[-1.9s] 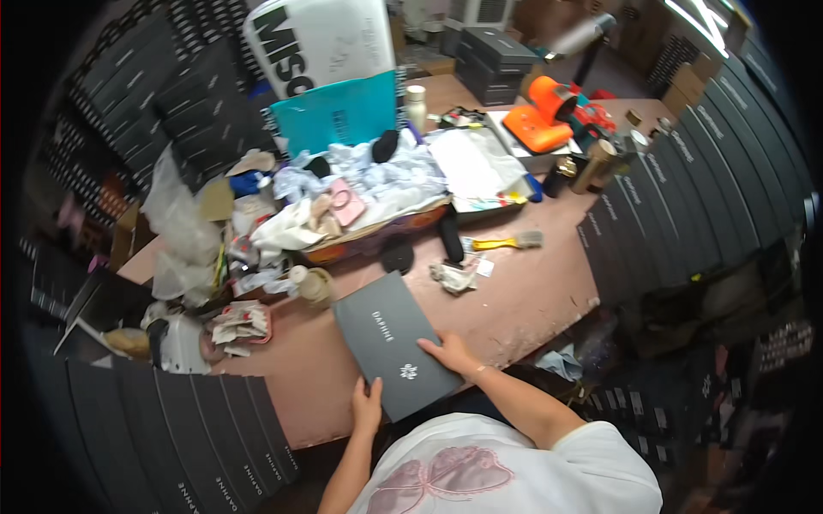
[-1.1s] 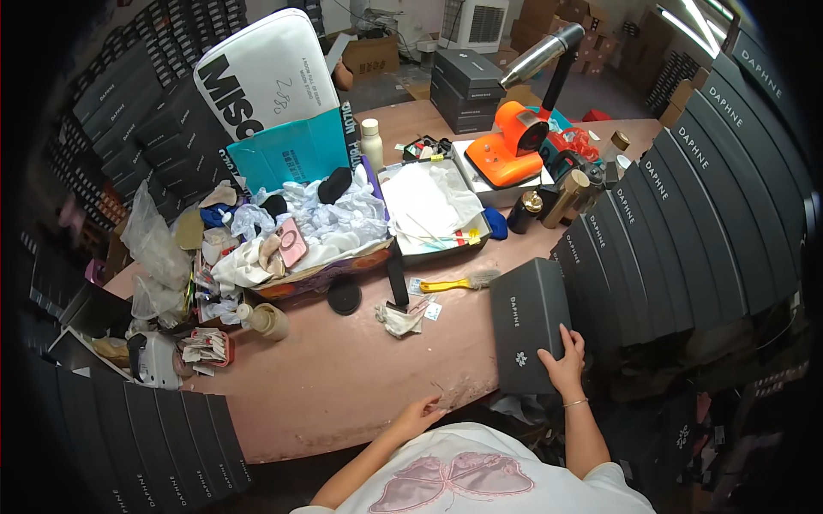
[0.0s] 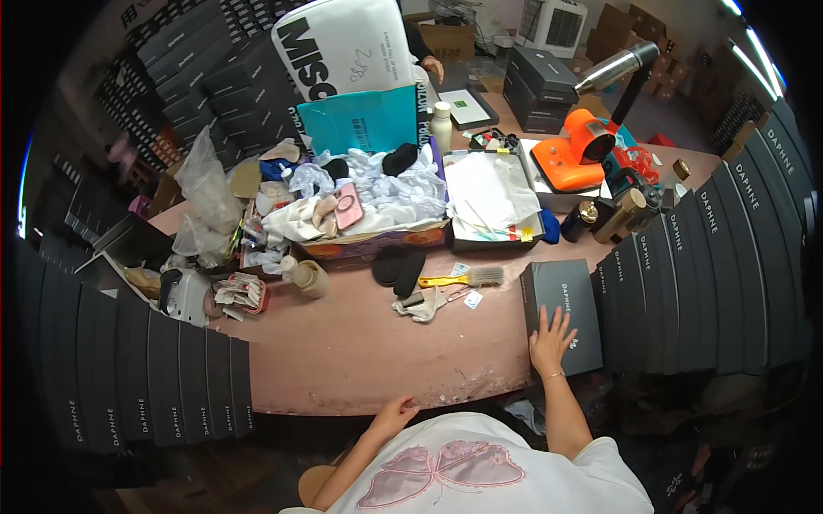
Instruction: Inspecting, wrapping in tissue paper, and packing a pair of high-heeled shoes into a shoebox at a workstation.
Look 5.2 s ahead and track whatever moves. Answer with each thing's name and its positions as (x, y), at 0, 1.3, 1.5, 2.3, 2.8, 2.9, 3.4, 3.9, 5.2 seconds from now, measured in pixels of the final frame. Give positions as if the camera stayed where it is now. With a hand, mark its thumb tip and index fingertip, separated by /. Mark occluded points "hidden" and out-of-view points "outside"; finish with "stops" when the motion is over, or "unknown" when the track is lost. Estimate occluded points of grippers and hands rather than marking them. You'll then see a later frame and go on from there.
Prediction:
closed dark gray Daphne shoebox: (562, 315) (549, 324) stops
gray shoebox base: hidden hidden (197, 412) (339, 376) (338, 366) (338, 366) (338, 366) (338, 366) (339, 359)
dark gray shoebox lid: hidden hidden (197, 386) (348, 352) (273, 379) stops
cream satin high-heeled shoe: hidden hidden hidden hidden hidden (337, 359) (340, 342) (435, 343) (424, 353)
white shoe dust bag: hidden hidden hidden hidden hidden (375, 366) (365, 368) (444, 365) (405, 364)
striped white tissue paper: hidden hidden hidden hidden (354, 355) (413, 348) (414, 330) (379, 356) (361, 348)
left hand: (418, 409)/(412, 397) (186, 443)/(166, 392) (203, 412)/(213, 389) (295, 385)/(299, 375) (243, 380)/(234, 365) (290, 386)/(285, 372) (374, 413)/(366, 392) (317, 414)/(315, 408) (327, 345)/(330, 347)

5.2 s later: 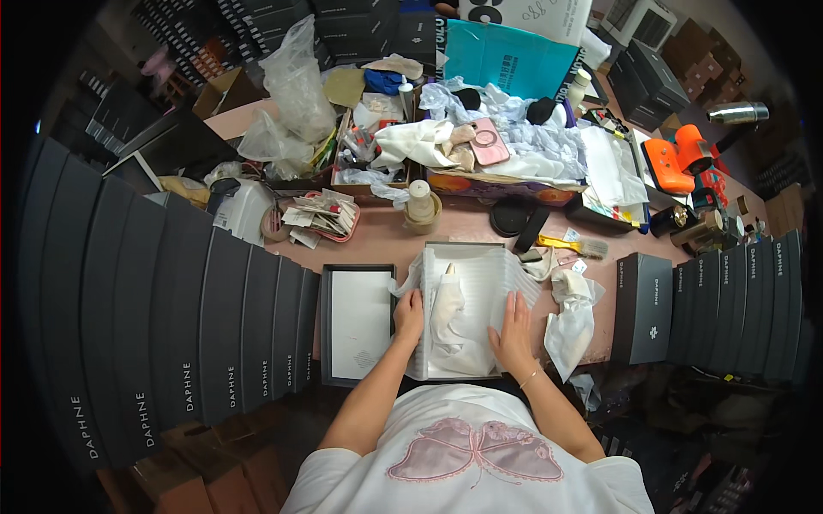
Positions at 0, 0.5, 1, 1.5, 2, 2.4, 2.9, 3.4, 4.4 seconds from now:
cream satin high-heeled shoe: (447, 312) (447, 290) (434, 304) (519, 250) (441, 362) (433, 355) (435, 352) (421, 352) (430, 343)
white shoe dust bag: (447, 321) (429, 290) (418, 350) (447, 300) (482, 312) stops
striped white tissue paper: (495, 302) (528, 313) stops
white shoe toe insert: hidden hidden hidden hidden hidden hidden (426, 328) (433, 323) (466, 260)
left hand: (419, 290)/(415, 292) (440, 332)/(434, 311) (380, 309)/(415, 310) (423, 342)/(423, 319) (455, 322)/(471, 329) (411, 333)/(442, 338) (397, 338)/(435, 336) (390, 337)/(421, 332) (388, 312)/(414, 310)
right hand: (498, 323)/(513, 293) (449, 326)/(456, 307) (442, 378)/(433, 356) (534, 289)/(542, 276) (506, 349)/(496, 318) (436, 343)/(434, 336) (446, 332)/(450, 320) (445, 327)/(443, 321) (397, 346)/(402, 331)

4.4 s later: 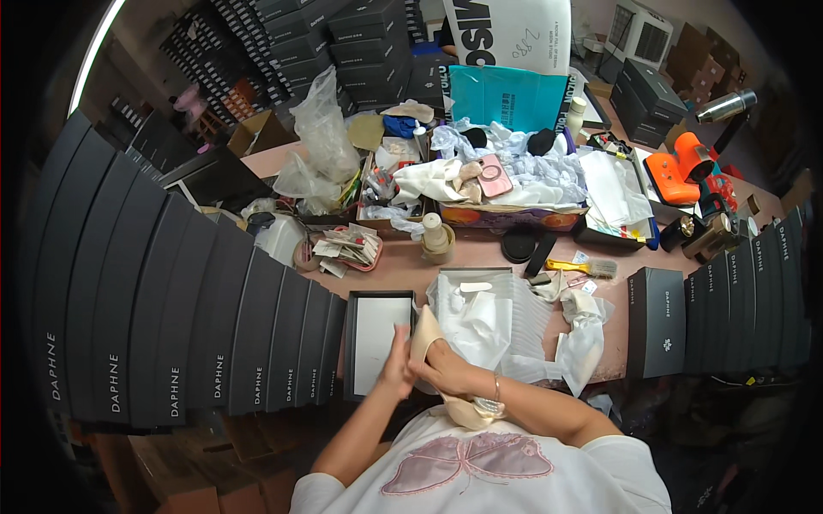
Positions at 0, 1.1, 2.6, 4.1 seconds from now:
cream satin high-heeled shoe: (442, 364) (433, 362) (437, 368) (472, 358)
white shoe toe insert: (476, 287) (476, 287) (434, 354) (471, 342)
left hand: (401, 331)/(425, 332) (411, 319)/(427, 320) (429, 360)/(445, 361) (461, 354)/(475, 354)
right hand: (408, 361)/(415, 350) (403, 372)/(406, 355) (471, 321)/(477, 314) (469, 336)/(480, 310)

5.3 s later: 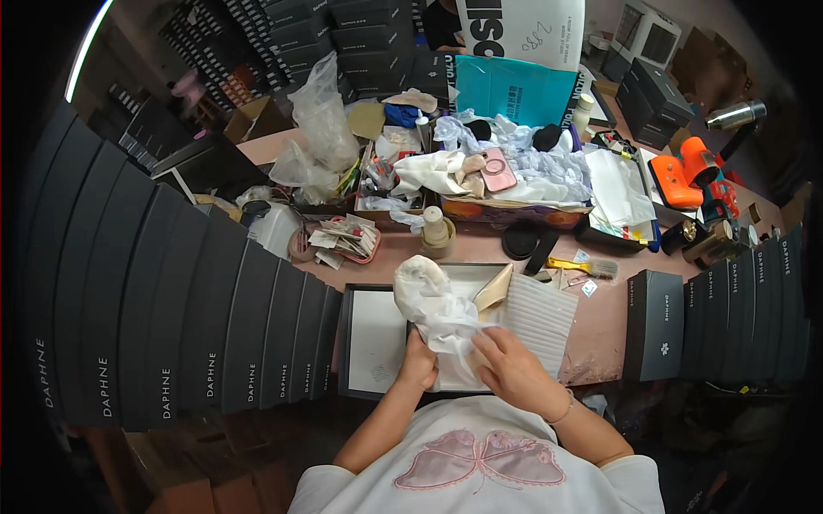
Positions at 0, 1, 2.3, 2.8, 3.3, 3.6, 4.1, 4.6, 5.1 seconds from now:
cream satin high-heeled shoe: (437, 308) (483, 321) (441, 361) (432, 357) (441, 360) (433, 359) (442, 367) (441, 375) (452, 375)
white shoe dust bag: (444, 321) (357, 273) (359, 306) stops
white shoe toe insert: hidden hidden (432, 345) (457, 281) stops
left hand: (447, 332)/(441, 313) (386, 306)/(382, 296) (407, 341)/(438, 338) (401, 342)/(434, 341) (406, 307)/(419, 308) (408, 309)/(410, 307) (410, 321)/(426, 316) (405, 327)/(421, 325) (412, 326)/(415, 319)
right hand: (483, 370)/(481, 351) (532, 363)/(516, 339) (446, 346)/(449, 337) (449, 343)/(456, 332) (406, 356)/(406, 331) (399, 344)/(400, 330) (416, 377)/(422, 359) (422, 378)/(422, 370) (419, 339)/(418, 345)

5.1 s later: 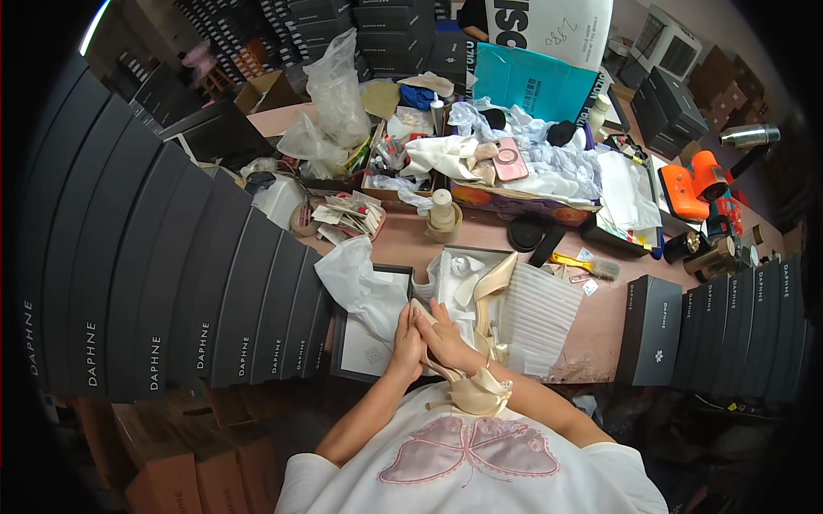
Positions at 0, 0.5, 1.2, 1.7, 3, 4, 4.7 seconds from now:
cream satin high-heeled shoe: (489, 302) (489, 302) (489, 302) (489, 302) (489, 302) (500, 303) (519, 270)
cream satin high-heeled shoe: (450, 362) (428, 364) (422, 349) (424, 356) (434, 348) (553, 334) (603, 300)
white shoe toe insert: (462, 266) (463, 265) (415, 334) (415, 339) (422, 326) hidden hidden
left hand: (414, 309)/(417, 302) (396, 333)/(436, 333) (411, 338)/(429, 334) (423, 349)/(429, 339) (415, 330)/(437, 329) (478, 324)/(488, 317) (486, 303)/(498, 291)
right hand: (420, 323)/(417, 328) (467, 295)/(466, 291) (429, 361)/(436, 352) (457, 290)/(460, 287) (452, 324)/(449, 309) (566, 321)/(580, 304) (580, 333)/(580, 315)

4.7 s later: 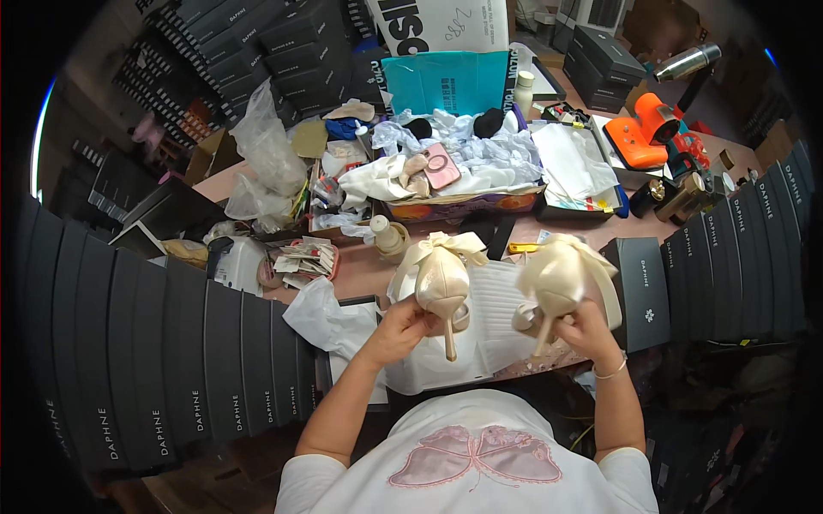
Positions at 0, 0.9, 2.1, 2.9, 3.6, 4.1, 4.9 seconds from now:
cream satin high-heeled shoe: (441, 285) (412, 342) (498, 321) (348, 412) (389, 428) (391, 422) (400, 416)
cream satin high-heeled shoe: (561, 283) (480, 326) (547, 321) stops
left hand: (435, 318)/(445, 303) (411, 320)/(446, 316) (479, 362)/(479, 352) (353, 371)/(343, 353) (424, 352)/(435, 342) (419, 341)/(427, 339) (436, 368)/(435, 350)
right hand: (544, 322)/(541, 304) (502, 301)/(465, 312) (512, 312)/(504, 288) (458, 341)/(440, 328) (448, 370)/(429, 363) (439, 373)/(422, 364) (436, 373)/(426, 356)

